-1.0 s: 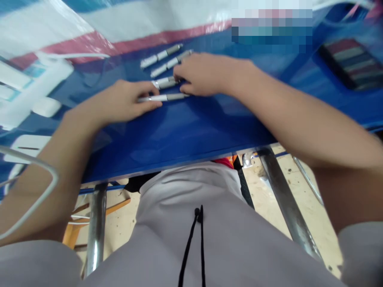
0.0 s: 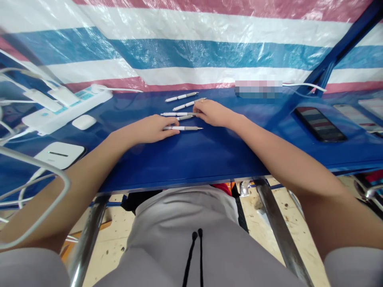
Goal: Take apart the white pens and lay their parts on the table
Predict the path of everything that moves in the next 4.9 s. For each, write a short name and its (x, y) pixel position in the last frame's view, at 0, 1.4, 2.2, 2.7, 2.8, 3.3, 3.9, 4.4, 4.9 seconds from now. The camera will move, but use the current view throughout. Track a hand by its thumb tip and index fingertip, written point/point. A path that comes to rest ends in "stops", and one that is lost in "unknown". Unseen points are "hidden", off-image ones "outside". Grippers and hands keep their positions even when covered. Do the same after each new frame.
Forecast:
white pen with gray grip: (180, 114) (175, 117) (172, 118) (172, 113) (172, 114) (168, 115) (164, 111) stops
right hand: (197, 114)/(195, 115) (186, 129)/(191, 130) (186, 125)/(190, 129) (186, 126)/(192, 127) (187, 127)/(191, 126) (187, 122)/(193, 125) (188, 121)/(192, 129) (188, 127)/(192, 127) (187, 125)/(191, 127)

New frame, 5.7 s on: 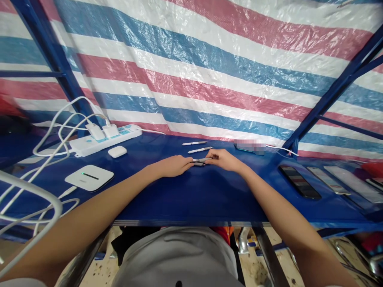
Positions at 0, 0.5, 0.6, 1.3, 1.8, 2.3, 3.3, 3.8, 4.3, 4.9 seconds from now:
white pen with gray grip: (198, 160) (197, 160) (197, 160) (195, 163) (197, 164) (197, 164) (205, 150) stops
left hand: (193, 165)/(191, 168) (193, 165)/(193, 168) (193, 165)/(192, 168) (192, 168)/(191, 170) (191, 170)/(190, 171) (190, 170)/(190, 171) (192, 158)/(194, 158) (192, 157)/(190, 159) (192, 157)/(191, 159) (190, 158)/(199, 152)
right hand: (205, 162)/(207, 162) (216, 142)/(212, 146) (213, 149)/(210, 152) (211, 168)/(212, 168) (206, 169)/(207, 169) (205, 169)/(206, 169) (212, 145)/(208, 146) (212, 148)/(209, 147) (212, 149)/(209, 149) (214, 145)/(211, 145)

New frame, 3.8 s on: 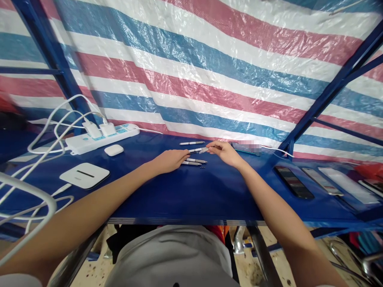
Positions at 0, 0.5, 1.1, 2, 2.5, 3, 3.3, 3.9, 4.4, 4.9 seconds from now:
white pen with gray grip: (202, 151) (202, 152) (202, 150) (198, 155) (200, 153) (199, 158) (203, 151) (198, 161) (196, 164) (196, 165)
left hand: (188, 157)/(187, 159) (188, 157)/(188, 160) (187, 158)/(196, 152) (187, 160)/(197, 154) (186, 160)/(197, 154) (186, 160)/(197, 155) (186, 159)/(196, 153) (188, 163)/(196, 160) (191, 169)/(197, 167) (193, 170)/(193, 170)
right hand: (208, 148)/(206, 148) (208, 149)/(205, 149) (210, 146)/(208, 145) (205, 153)/(202, 152) (207, 151)/(204, 151) (205, 155)/(202, 155) (210, 149)/(207, 149) (203, 161)/(200, 160) (200, 164)/(196, 166) (197, 172)/(197, 167)

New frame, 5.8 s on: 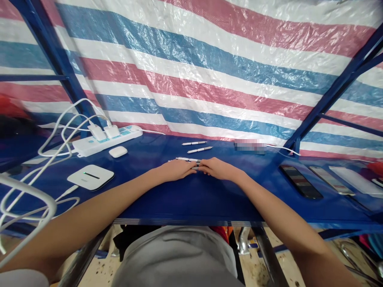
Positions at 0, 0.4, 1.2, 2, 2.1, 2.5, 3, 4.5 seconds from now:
white pen with gray grip: (197, 164) (197, 164) (198, 165) (197, 166) (197, 166) (197, 166) (198, 157) (211, 148)
left hand: (195, 172)/(196, 169) (195, 171)/(196, 169) (195, 171)/(199, 166) (195, 171)/(198, 168) (195, 171)/(199, 167) (195, 171)/(198, 168) (189, 162)/(189, 160) (189, 162)/(189, 164)
right hand: (199, 169)/(201, 172) (200, 169)/(201, 171) (199, 170)/(200, 168) (199, 168)/(201, 169) (199, 170)/(200, 168) (198, 171)/(200, 171) (205, 157)/(207, 162) (213, 149)/(213, 146)

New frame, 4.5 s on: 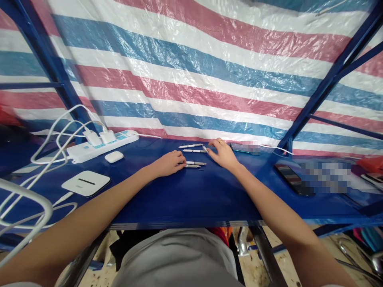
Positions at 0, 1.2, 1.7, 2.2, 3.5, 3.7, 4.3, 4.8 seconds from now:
white pen with gray grip: (206, 150) (218, 160) (216, 156) stops
left hand: (186, 164)/(185, 166) (189, 165)/(191, 165) (191, 169)/(190, 169) (191, 169)/(187, 171) stops
right hand: (209, 151)/(209, 148) (215, 156)/(220, 160) (195, 170)/(196, 172) (196, 170)/(199, 172) (196, 170)/(198, 171) (195, 171)/(198, 170) (195, 170)/(195, 172) (196, 173)/(198, 171)

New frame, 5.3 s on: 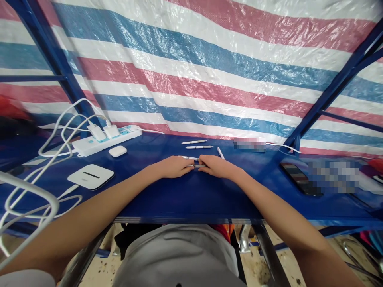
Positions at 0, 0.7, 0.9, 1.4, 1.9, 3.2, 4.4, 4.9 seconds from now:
left hand: (193, 168)/(191, 170) (190, 168)/(190, 171) (193, 168)/(191, 170) (193, 167)/(193, 168) (188, 167)/(185, 170) (184, 163)/(183, 165) (186, 167)/(185, 169) (187, 166)/(185, 169)
right hand: (199, 170)/(202, 168) (205, 172)/(202, 169) (206, 169)/(201, 168) (202, 166)/(203, 168) (208, 165)/(209, 167) (206, 165)/(207, 165) (207, 166)/(208, 166) (209, 167)/(208, 167)

